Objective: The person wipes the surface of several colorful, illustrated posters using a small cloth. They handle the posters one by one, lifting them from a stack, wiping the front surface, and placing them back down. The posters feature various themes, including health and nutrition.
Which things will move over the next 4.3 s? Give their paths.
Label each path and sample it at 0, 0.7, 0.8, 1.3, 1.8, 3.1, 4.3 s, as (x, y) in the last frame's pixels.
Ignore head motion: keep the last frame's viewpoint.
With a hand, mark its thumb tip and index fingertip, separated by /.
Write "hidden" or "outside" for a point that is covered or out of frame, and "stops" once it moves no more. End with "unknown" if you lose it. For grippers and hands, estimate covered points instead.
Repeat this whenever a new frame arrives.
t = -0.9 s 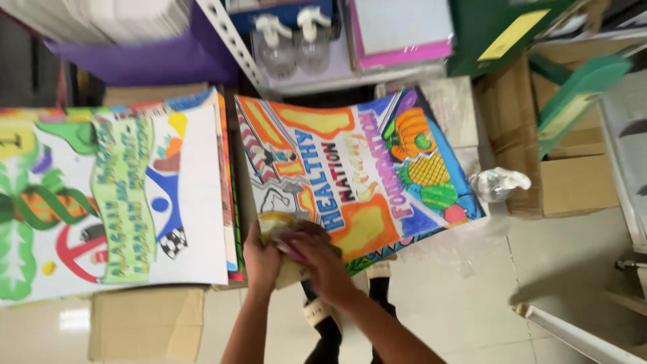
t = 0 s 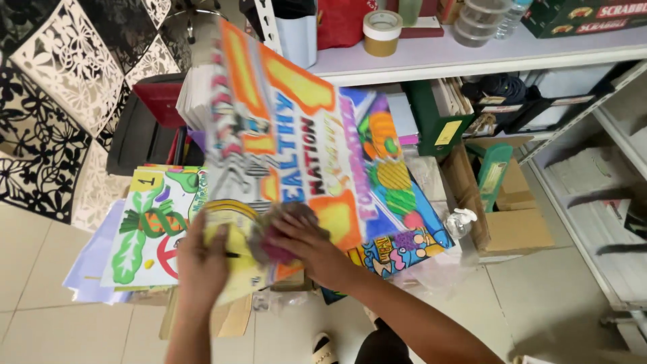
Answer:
Healthy Nation Strong Foundation poster: (303, 167) (334, 186) (329, 192) (321, 223) (278, 255) (152, 249) (191, 204)
small brown and pink cloth: (281, 231) (442, 149) (450, 155) (414, 176) (380, 196) (264, 247) (272, 272)
left hand: (224, 233)/(211, 211) (246, 258)/(233, 237) (239, 269)/(223, 249) (252, 268)/(235, 261) (197, 323)/(191, 313) (224, 284)/(224, 277) (114, 278)/(120, 273)
right hand: (303, 247)/(277, 233) (433, 150)/(428, 138) (447, 158)/(444, 151) (405, 191)/(407, 188) (370, 215)/(372, 207) (269, 225)/(270, 229) (277, 249)/(277, 244)

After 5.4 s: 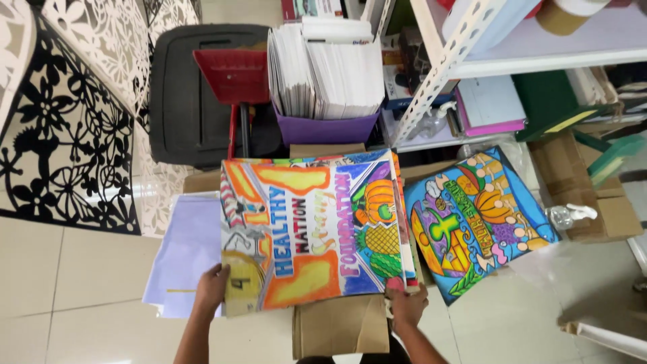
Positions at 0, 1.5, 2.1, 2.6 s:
Healthy Nation Strong Foundation poster: (308, 231) (312, 237) (318, 251) (320, 261)
small brown and pink cloth: (396, 303) (407, 322) (426, 326) outside
left hand: (230, 267)/(227, 264) (231, 277)/(217, 270) (333, 275)/(325, 265) (462, 321)/(460, 318)
right hand: (390, 286)/(407, 282) (406, 295)/(406, 294) (439, 326)/(431, 302) outside/(573, 353)

